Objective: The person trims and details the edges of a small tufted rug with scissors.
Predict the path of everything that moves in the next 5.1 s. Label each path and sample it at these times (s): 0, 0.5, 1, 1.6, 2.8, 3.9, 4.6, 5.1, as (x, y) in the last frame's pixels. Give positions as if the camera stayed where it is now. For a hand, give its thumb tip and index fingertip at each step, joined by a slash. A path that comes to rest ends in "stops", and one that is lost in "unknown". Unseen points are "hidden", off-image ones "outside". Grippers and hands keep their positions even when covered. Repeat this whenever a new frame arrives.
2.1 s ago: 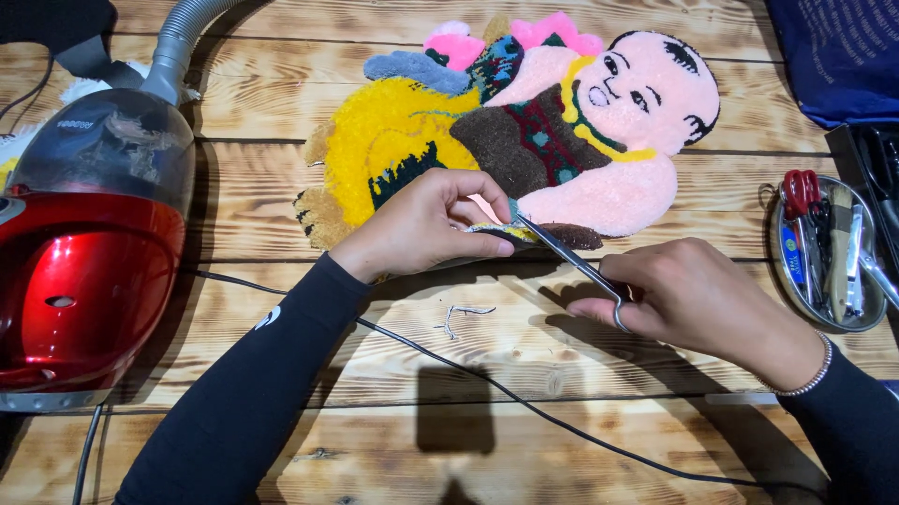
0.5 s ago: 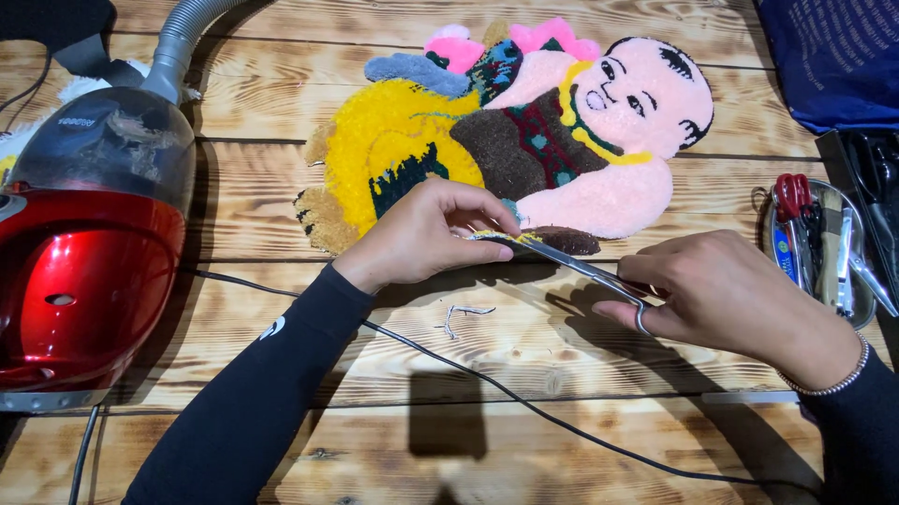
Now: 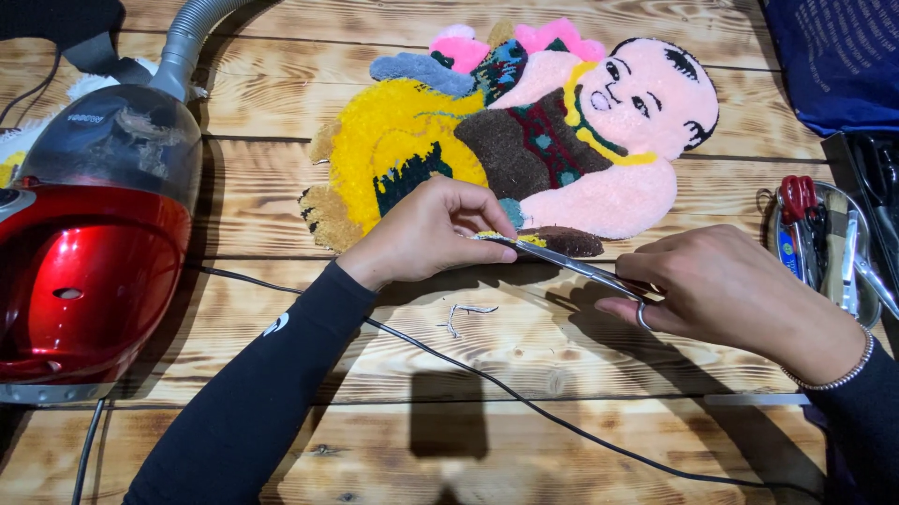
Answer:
metal scissors: (576, 265) (574, 265) (571, 265) (570, 266) (560, 169) (560, 176) (572, 267) (571, 267)
right hand: (603, 316)/(639, 286) (609, 313)/(631, 280) (597, 314)/(638, 279) (594, 321)/(633, 284) (551, 225)/(547, 221) (556, 224)/(568, 226) (593, 322)/(634, 293) (595, 322)/(633, 289)

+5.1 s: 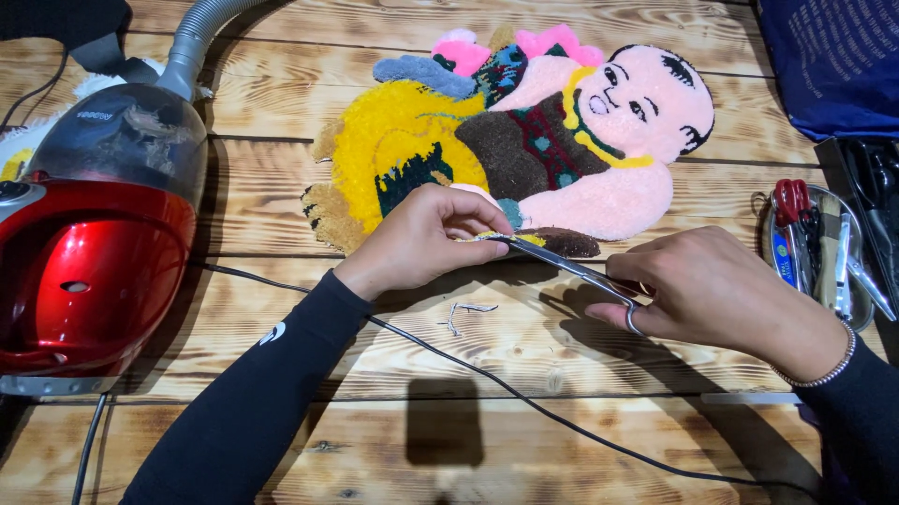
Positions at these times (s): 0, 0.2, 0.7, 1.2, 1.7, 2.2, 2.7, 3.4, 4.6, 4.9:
metal scissors: (569, 267) (569, 266) (577, 268) (577, 270) (578, 270) (572, 273) (576, 271) (574, 274) (571, 232) (513, 222)
left hand: (502, 253)/(507, 238) (502, 255)/(507, 242) (503, 261)/(510, 246) (502, 263)/(510, 247) (500, 260)/(509, 247) (501, 262)/(507, 248) (500, 261)/(506, 249) (498, 268)/(506, 250) (498, 271)/(506, 234) (504, 262)/(482, 227)
right hand: (593, 320)/(630, 288) (595, 320)/(619, 284) (602, 328)/(642, 288) (606, 323)/(625, 280) (601, 330)/(653, 291) (594, 333)/(637, 290) (594, 332)/(642, 293) (602, 331)/(628, 288) (575, 308)/(597, 282) (514, 272)/(520, 265)

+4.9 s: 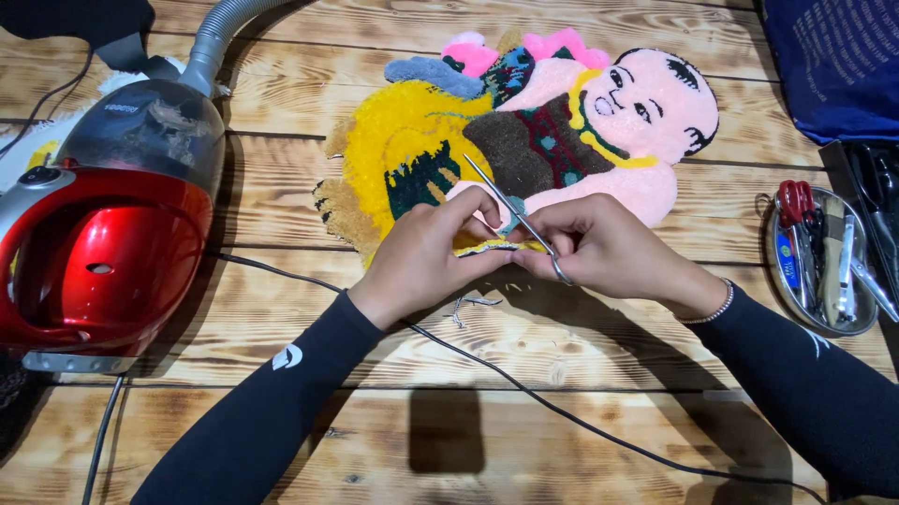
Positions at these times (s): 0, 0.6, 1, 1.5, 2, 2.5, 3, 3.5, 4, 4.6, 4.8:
metal scissors: (520, 217) (576, 180) (581, 256) (583, 297) (592, 349) (599, 323) (593, 306) stops
left hand: (511, 256)/(489, 221) (508, 284)/(502, 263) (505, 273)/(517, 253) (499, 295)/(494, 275) (488, 299)/(482, 294) (487, 311)/(477, 306) (489, 306)/(479, 303) (493, 308)/(481, 304) (488, 308)/(478, 304) (484, 301)/(478, 299) (483, 301)/(477, 300)
right hand: (520, 267)/(525, 260) (563, 241)/(595, 232) (607, 312)/(622, 273) (614, 327)/(636, 302) (612, 399)/(640, 372) (625, 373)/(663, 329) (623, 353)/(660, 302) (617, 343)/(659, 306) (621, 342)/(659, 303) (623, 347)/(657, 297) (631, 347)/(663, 295)

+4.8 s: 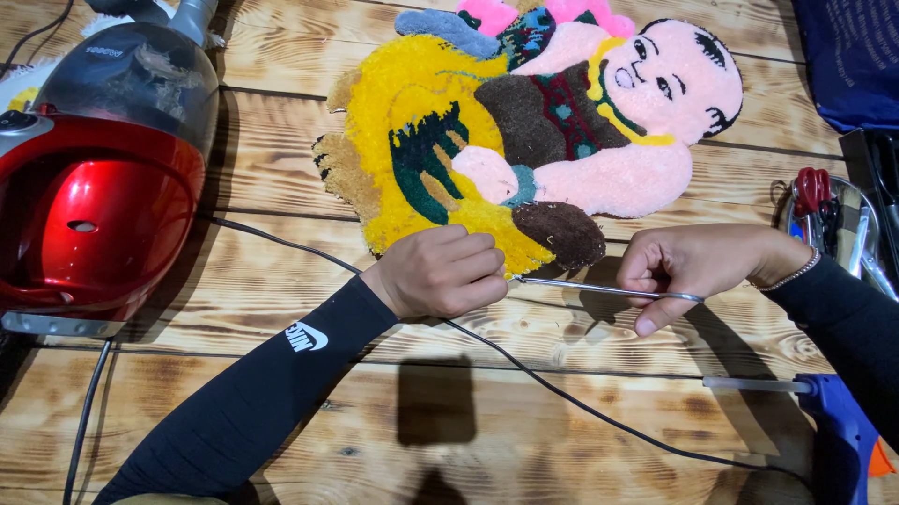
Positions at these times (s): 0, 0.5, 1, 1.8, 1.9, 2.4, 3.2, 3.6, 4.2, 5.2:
right hand: (640, 337)/(676, 287) (629, 331)/(667, 278) (628, 328)/(669, 274) (628, 335)/(669, 280) (627, 335)/(668, 280) (630, 335)/(672, 280) (630, 334)/(672, 278) (631, 336)/(672, 280) (621, 330)/(666, 287) (621, 342)/(666, 305)

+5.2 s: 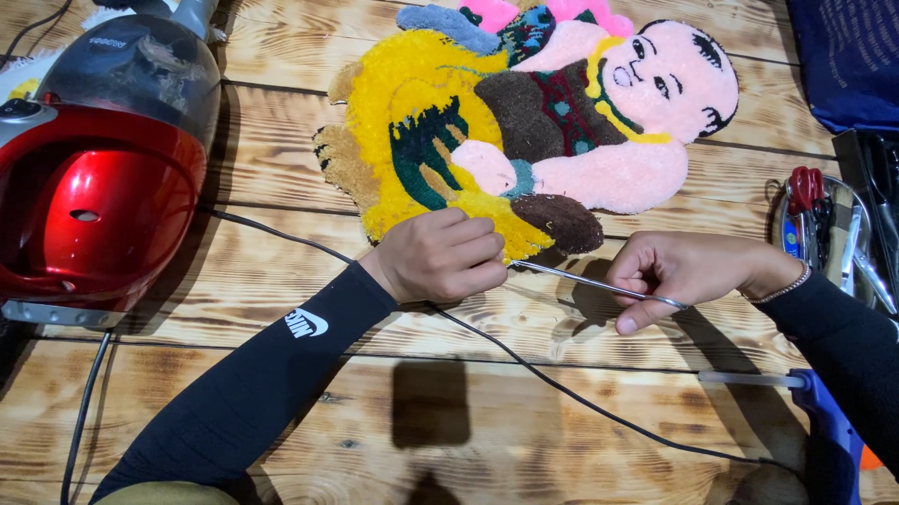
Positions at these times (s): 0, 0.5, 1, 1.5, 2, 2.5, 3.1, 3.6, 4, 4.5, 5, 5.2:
metal scissors: (598, 285) (596, 283) (592, 285) (593, 290) (589, 294) (581, 302) (587, 290) (584, 273) (579, 270) stops
colorful tufted rug of a child: (518, 109) (519, 108) (519, 107) (517, 109) (517, 108) (522, 104) (514, 91) (517, 84) stops
left hand: (493, 266)/(484, 264) (492, 266)/(483, 265) (496, 264)/(487, 263) (496, 264)/(486, 266) (488, 263)/(492, 253) (471, 253)/(489, 267) (498, 254)/(500, 229) (501, 239)/(505, 228) stops
right hand: (621, 334)/(664, 297) (617, 333)/(662, 294) (609, 330)/(662, 296) (610, 340)/(656, 300) (606, 342)/(654, 302) (592, 347)/(643, 318) (603, 340)/(643, 317) (597, 321)/(638, 292) (593, 318)/(636, 280) (590, 315)/(638, 275) stops

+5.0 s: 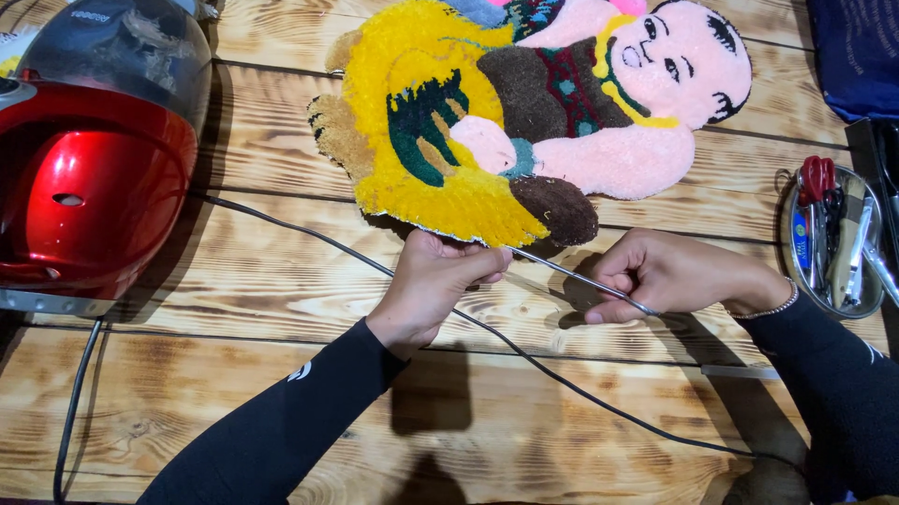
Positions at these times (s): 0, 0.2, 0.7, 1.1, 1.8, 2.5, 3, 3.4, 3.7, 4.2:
metal scissors: (580, 279) (580, 278) (583, 280) (578, 278) (580, 282) (587, 288) (564, 319) stops
colorful tufted rug of a child: (523, 87) (522, 85) (525, 86) (525, 84) (526, 84) (526, 86) (535, 89) (541, 88) stops
left hand: (506, 253)/(504, 233) (503, 252)/(504, 237) (506, 251)/(506, 237) (503, 251)/(503, 227) (504, 253)/(506, 227) (502, 255)/(503, 226) (505, 236)/(511, 227) (525, 232)/(533, 217) stops
right hand: (591, 322)/(648, 288) (595, 322)/(649, 288) (595, 330)/(643, 287) (590, 324)/(645, 287) (589, 331)/(641, 295) (599, 340)/(646, 304) (553, 375)/(604, 369) (544, 361)/(576, 375) (547, 359)/(575, 375) (540, 354)/(579, 372)

